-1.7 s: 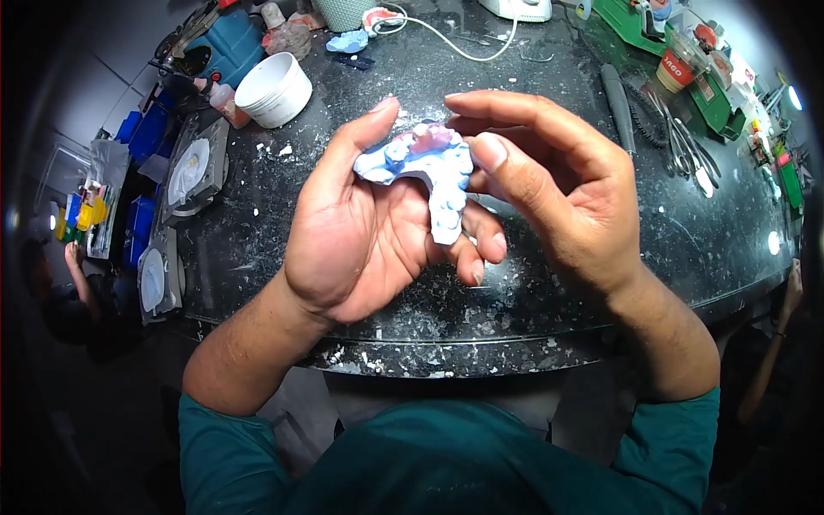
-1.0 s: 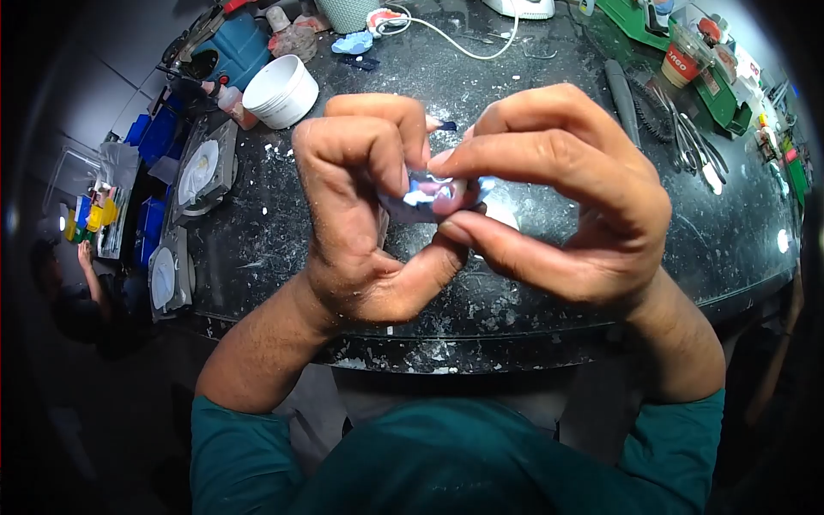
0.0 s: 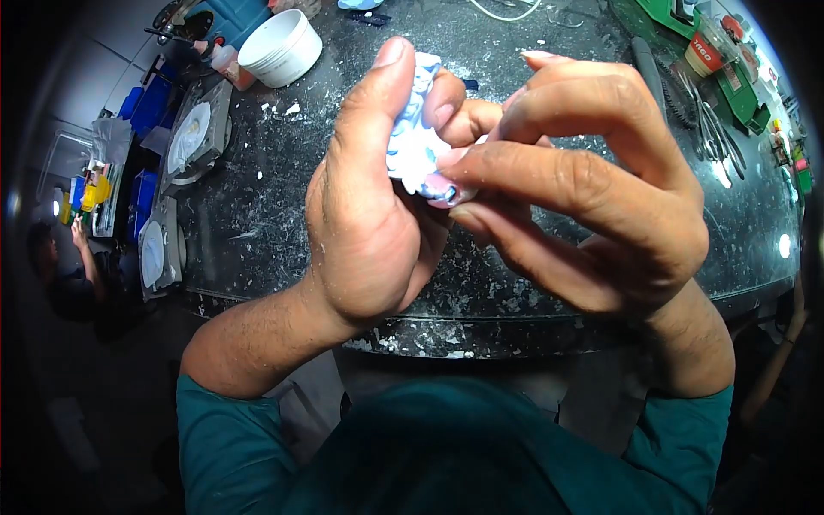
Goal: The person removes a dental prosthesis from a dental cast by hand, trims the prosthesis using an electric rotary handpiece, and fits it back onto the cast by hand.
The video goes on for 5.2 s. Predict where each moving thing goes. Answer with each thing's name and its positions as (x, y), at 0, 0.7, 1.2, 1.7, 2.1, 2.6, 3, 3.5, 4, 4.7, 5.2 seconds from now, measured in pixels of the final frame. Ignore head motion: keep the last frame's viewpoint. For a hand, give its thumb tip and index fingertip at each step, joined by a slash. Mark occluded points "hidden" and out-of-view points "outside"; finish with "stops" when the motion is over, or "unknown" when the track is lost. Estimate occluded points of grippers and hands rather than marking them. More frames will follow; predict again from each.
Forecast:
light blue dental cast: (416, 148) (421, 142) (426, 141) (423, 138) (427, 145) (440, 161) (442, 163) (439, 167) (377, 180) (424, 139) (418, 140)
small pink dental prosthesis: (442, 189) (438, 174) (455, 172) (457, 167) (456, 176) (457, 186) (453, 185) (454, 201) (466, 219) (460, 199) (468, 195)
left hand: (369, 54)/(430, 116) (359, 72)/(450, 69) (369, 81)/(461, 76) (352, 77)/(438, 69) (357, 90)/(438, 65) (351, 80)/(435, 63) (361, 109)/(452, 61) (380, 141)/(404, 48) (322, 247)/(367, 90) (363, 148)/(441, 21) (434, 193)/(446, 28)
right hand: (487, 216)/(460, 162) (477, 220)/(460, 172) (489, 209)/(476, 156) (498, 210)/(488, 163) (497, 211)/(487, 166) (500, 220)/(486, 173) (496, 214)/(481, 173) (500, 214)/(481, 174) (494, 252)/(497, 220) (518, 225)/(507, 146) (513, 227)/(499, 151)

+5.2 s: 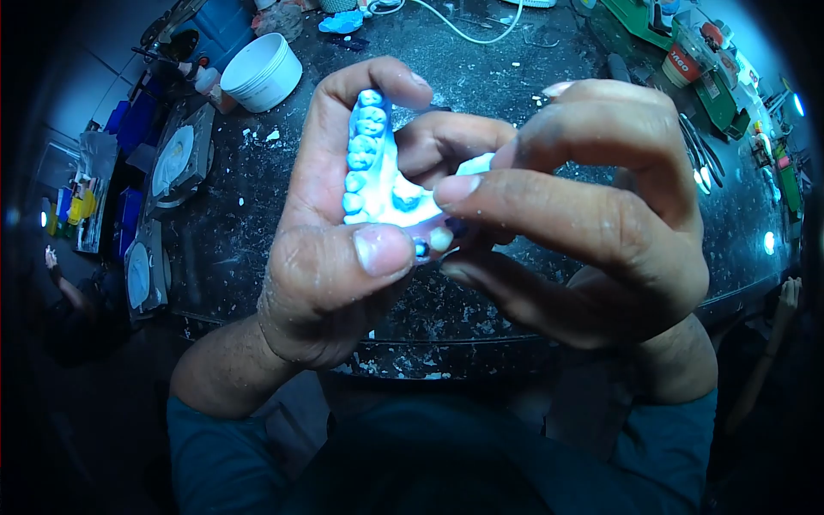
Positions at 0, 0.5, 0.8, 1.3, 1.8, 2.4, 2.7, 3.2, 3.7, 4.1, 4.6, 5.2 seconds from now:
light blue dental cast: (384, 188) (393, 186) (394, 189) (405, 181) (396, 160) (408, 180) (405, 182) (399, 185) (408, 210) (405, 176) (405, 197) (424, 238)
small pink dental prosthesis: (431, 237) (441, 234) (443, 238) (444, 239) (446, 240) (449, 242) (452, 244) (457, 260) (444, 255) (471, 196) (425, 241) (423, 221)
left hand: (392, 250)/(415, 67) (423, 259)/(422, 76) (437, 263)/(430, 78) (432, 247)/(446, 99) (406, 227)/(449, 118) (423, 227)/(452, 101) (386, 259)/(443, 102) (387, 246)/(434, 100) (340, 205)/(438, 103) (356, 108)/(453, 97) (355, 115)/(454, 116) (394, 108)/(488, 170)
right hand: (480, 259)/(458, 197) (484, 255)/(464, 206) (480, 251)/(459, 206) (470, 241)/(452, 197) (459, 247)/(443, 204) (469, 258)/(455, 213) (473, 262)/(460, 217) (463, 266)/(458, 213) (463, 263)/(469, 199) (479, 224)/(464, 171) (452, 269)/(434, 229) (462, 233)/(440, 191)

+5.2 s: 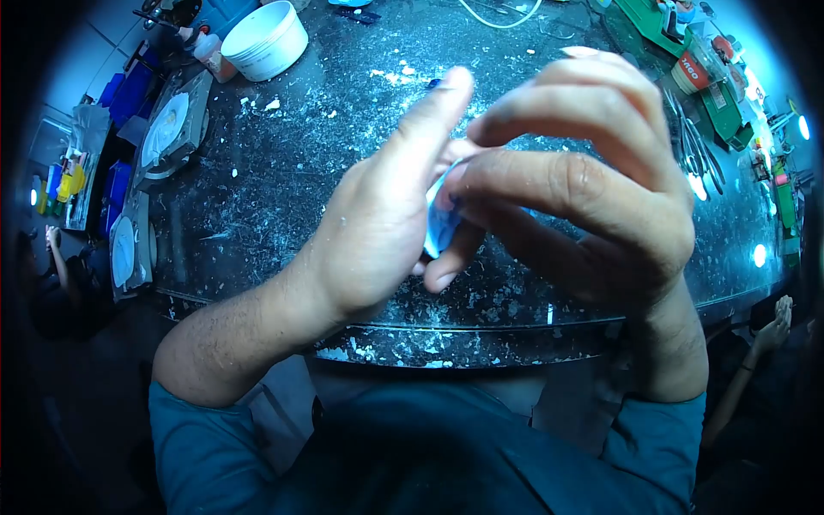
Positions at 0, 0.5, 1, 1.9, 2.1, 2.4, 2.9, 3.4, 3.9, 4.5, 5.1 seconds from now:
light blue dental cast: (439, 216) (448, 193) (428, 194) (434, 209) (434, 210) (440, 209) (488, 237) (484, 256) (478, 255) (418, 252) (418, 249)
small pink dental prosthesis: (447, 196) (465, 151) (443, 180) (438, 183) (438, 184) (437, 179) (456, 229) (462, 236) (457, 227) (445, 278) (454, 272)
left hand: (420, 74)/(509, 151) (401, 102)/(517, 148) (407, 76)/(521, 166) (446, 96)/(481, 187) (445, 92)/(483, 190) (441, 87)/(503, 176) (428, 223)/(549, 154) (525, 256)/(528, 129) (483, 257)/(523, 125) (375, 357)/(576, 128) (477, 329)/(567, 109)
right hand: (485, 213)/(472, 163) (505, 181)/(486, 132) (487, 199)/(474, 159) (473, 198)/(468, 180) (472, 202)/(463, 180) (479, 199)/(467, 172) (519, 270)/(475, 182) (517, 272)/(473, 216) (509, 267)/(470, 200) (479, 321)/(456, 234) (490, 304)/(463, 236)

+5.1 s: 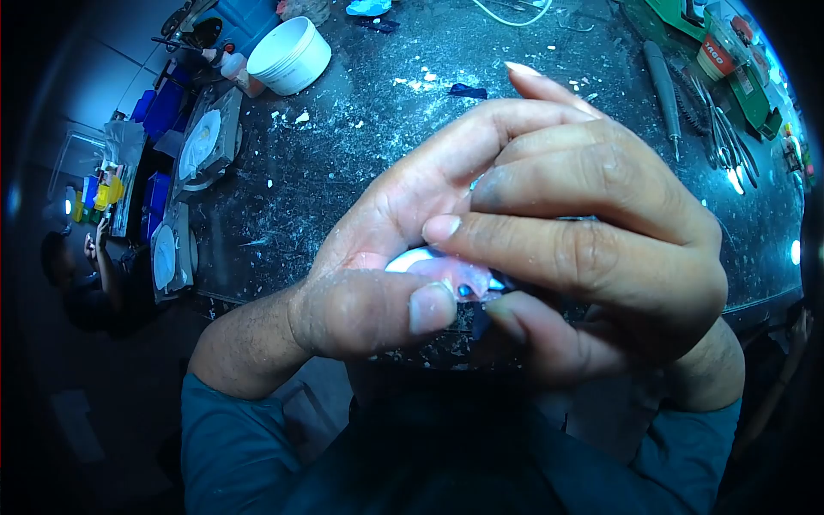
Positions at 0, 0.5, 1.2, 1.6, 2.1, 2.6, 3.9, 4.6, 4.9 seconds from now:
light blue dental cast: (412, 260) (447, 175) (451, 202) (265, 60) (363, 60) (444, 101) (443, 123) stops
small pink dental prosthesis: (460, 279) (456, 145) (476, 182) (495, 185) (489, 175) (489, 175) hidden hidden hidden
dark blue articulating paper: (469, 91) (469, 91) (469, 91) (469, 91) (465, 80) (462, 69) (448, 108) stops
left hand: (434, 339)/(574, 108) (397, 80)/(540, 121) (434, 101)/(531, 127) (218, 47)/(299, 5) (341, 37)/(397, 28) (396, 62)/(473, 80) (419, 73)/(490, 89) (427, 79)/(485, 95) (424, 81)/(478, 96)
right hand: (493, 310)/(465, 245) (535, 136)/(503, 91) (527, 193)/(497, 152) (514, 188)/(506, 155) (475, 87)/(480, 72) (509, 81)/(487, 63) (474, 105)/(485, 90) (477, 101)/(487, 89) (472, 116)/(483, 94)

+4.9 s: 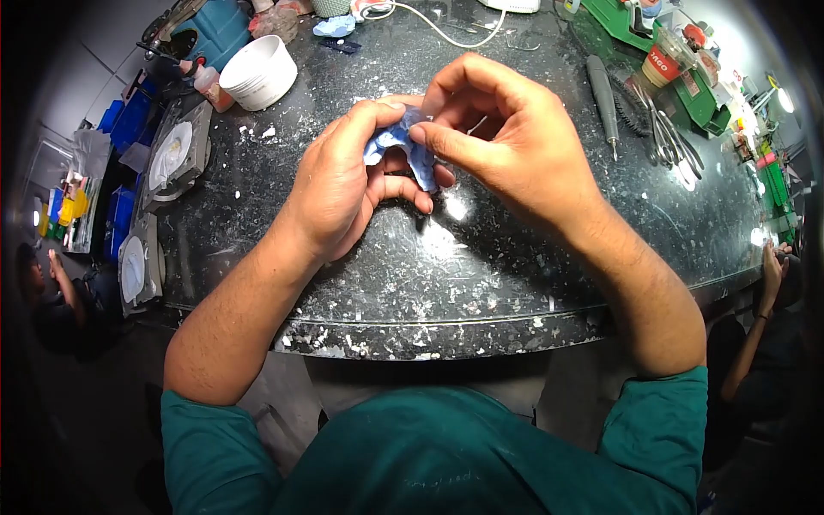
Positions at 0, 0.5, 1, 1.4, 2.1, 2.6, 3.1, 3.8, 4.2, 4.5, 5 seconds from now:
light blue dental cast: (403, 139) (372, 114) (401, 152) (391, 154) (387, 185) (384, 182) (383, 184) (373, 151) (361, 158) (352, 156) (367, 101)
small pink dental prosthesis: hidden (438, 160) (404, 126) (399, 137) (392, 153) (386, 147) (377, 148) (361, 148) (359, 151) (363, 143) (372, 81)
dark blue articulating paper: (407, 120) (378, 93) (384, 118) (389, 141) (382, 150) (376, 158) (376, 158) (368, 132) (362, 135) (360, 130) (351, 83)
left hand: (384, 99)/(429, 112) (351, 79)/(391, 76) (389, 109)/(435, 91) (367, 94)/(420, 81) (381, 106)/(419, 93) (378, 99)/(424, 92) (374, 104)/(421, 72) (363, 162)/(393, 44) (359, 164)/(381, 53) (357, 152)/(384, 63) (343, 125)/(377, 59)
right hand: (424, 128)/(434, 109) (462, 171)/(441, 148) (433, 138)/(420, 101) (425, 149)/(411, 116) (423, 163)/(421, 143) (417, 164)/(413, 143) (416, 168)/(409, 137) (399, 173)/(380, 80) (402, 178)/(379, 88) (405, 159)/(379, 81) (379, 168)/(401, 121)

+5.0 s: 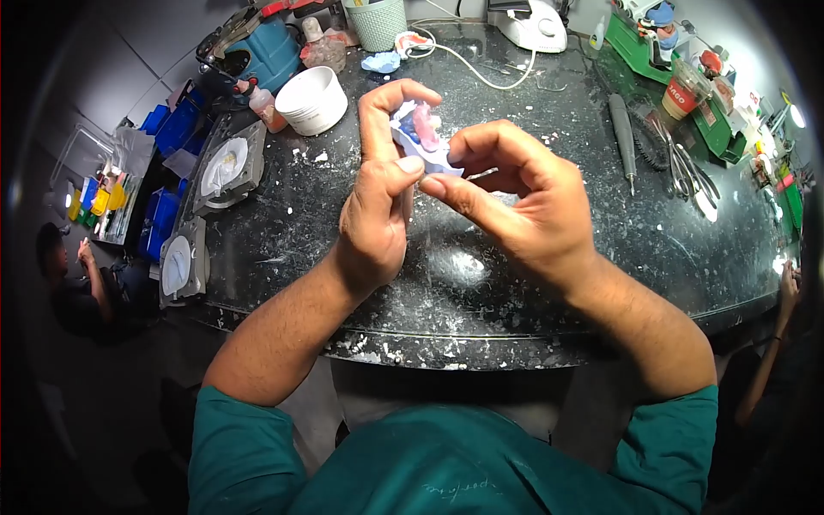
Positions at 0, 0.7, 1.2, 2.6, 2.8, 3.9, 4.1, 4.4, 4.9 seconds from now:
light blue dental cast: (424, 143) (385, 186) (385, 195) (399, 189) (394, 183) (409, 189) (420, 199) (417, 196) (430, 185)
small pink dental prosthesis: (425, 125) (397, 212) (400, 222) hidden hidden hidden (456, 164) (498, 131) (483, 121)
dark blue articulating paper: (409, 126) (378, 205) (391, 223) (407, 211) (401, 207) (417, 192) (421, 200) (411, 204) (425, 207)
left hand: (405, 162)/(431, 107) (381, 108)/(412, 131) (384, 125)/(396, 173) (375, 140)/(418, 157) (386, 131)/(410, 163) (390, 144)/(414, 162) (394, 148)/(410, 168) (398, 139)/(409, 176) (431, 159)/(437, 141)
right hand: (431, 199)/(449, 161) (427, 237)/(416, 180) (432, 245)/(412, 211) (428, 220)/(411, 197) (426, 213)/(412, 189) (443, 189)/(439, 169) (460, 161)/(460, 139) (492, 147)/(496, 126) (490, 144)/(488, 116)

